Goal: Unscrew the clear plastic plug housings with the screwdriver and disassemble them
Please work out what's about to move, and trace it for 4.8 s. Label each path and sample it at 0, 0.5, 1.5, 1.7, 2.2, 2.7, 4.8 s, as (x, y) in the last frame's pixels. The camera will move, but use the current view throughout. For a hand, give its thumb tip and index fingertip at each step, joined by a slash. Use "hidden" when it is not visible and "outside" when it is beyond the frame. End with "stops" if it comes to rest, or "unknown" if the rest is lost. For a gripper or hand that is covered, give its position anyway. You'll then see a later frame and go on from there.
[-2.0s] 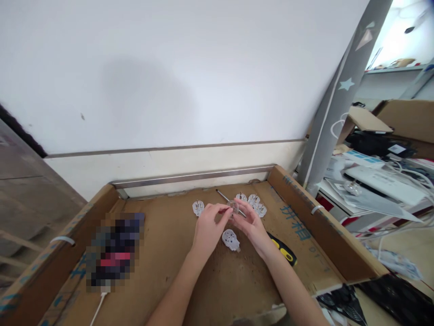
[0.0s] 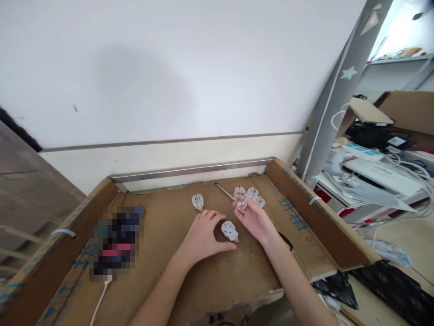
black and yellow screwdriver: (279, 235) (279, 235) (279, 235) (279, 235) (279, 235) (266, 230) (249, 173)
white plug body: (229, 231) (217, 213) (219, 211) (220, 211) (222, 215) (233, 236) (235, 241)
clear plastic plug housing: (240, 204) (227, 213) (222, 214) (221, 217) (223, 221) (233, 242) (236, 244)
left hand: (234, 247)/(229, 219) (221, 222)/(218, 204) (219, 210)/(221, 204) (217, 208)/(221, 204) (220, 210)/(223, 209) (230, 228)/(235, 228) (240, 241)/(239, 232)
right hand: (245, 198)/(236, 195) (229, 212)/(226, 204) (226, 214)/(223, 204) (225, 212)/(222, 202) (224, 211)/(221, 208) (288, 259)/(284, 238) (272, 100)/(251, 121)

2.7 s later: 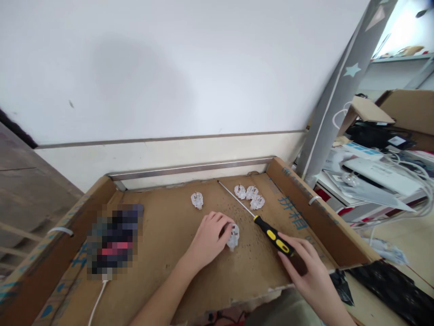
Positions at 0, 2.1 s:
black and yellow screwdriver: (267, 230) (251, 172)
left hand: (230, 227)/(235, 227) (240, 241)/(239, 231)
right hand: (288, 259)/(284, 237) (277, 96)/(253, 119)

